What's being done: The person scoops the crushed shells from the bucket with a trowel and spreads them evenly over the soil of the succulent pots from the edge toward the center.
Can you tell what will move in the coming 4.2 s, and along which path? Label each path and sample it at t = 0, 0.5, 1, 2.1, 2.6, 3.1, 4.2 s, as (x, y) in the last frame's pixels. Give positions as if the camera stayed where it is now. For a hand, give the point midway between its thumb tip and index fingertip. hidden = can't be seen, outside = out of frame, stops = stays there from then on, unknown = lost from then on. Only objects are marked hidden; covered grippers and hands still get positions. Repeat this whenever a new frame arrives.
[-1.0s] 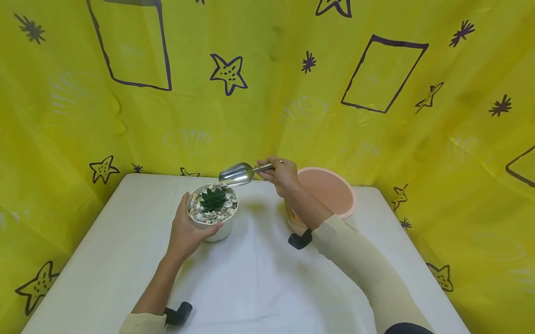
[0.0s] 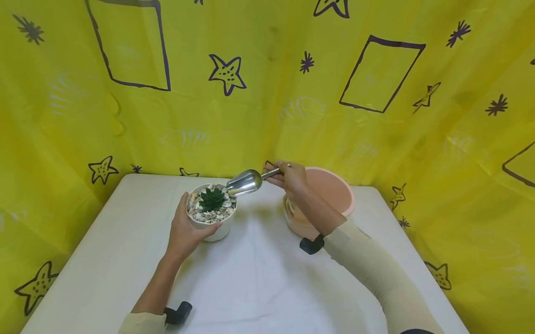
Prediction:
metal scoop trowel: (250, 181) (257, 181) (240, 172) (238, 169) (267, 175) (328, 177) (316, 204)
right hand: (280, 163) (288, 164) (270, 158) (268, 156) (302, 160) (361, 160) (318, 188)

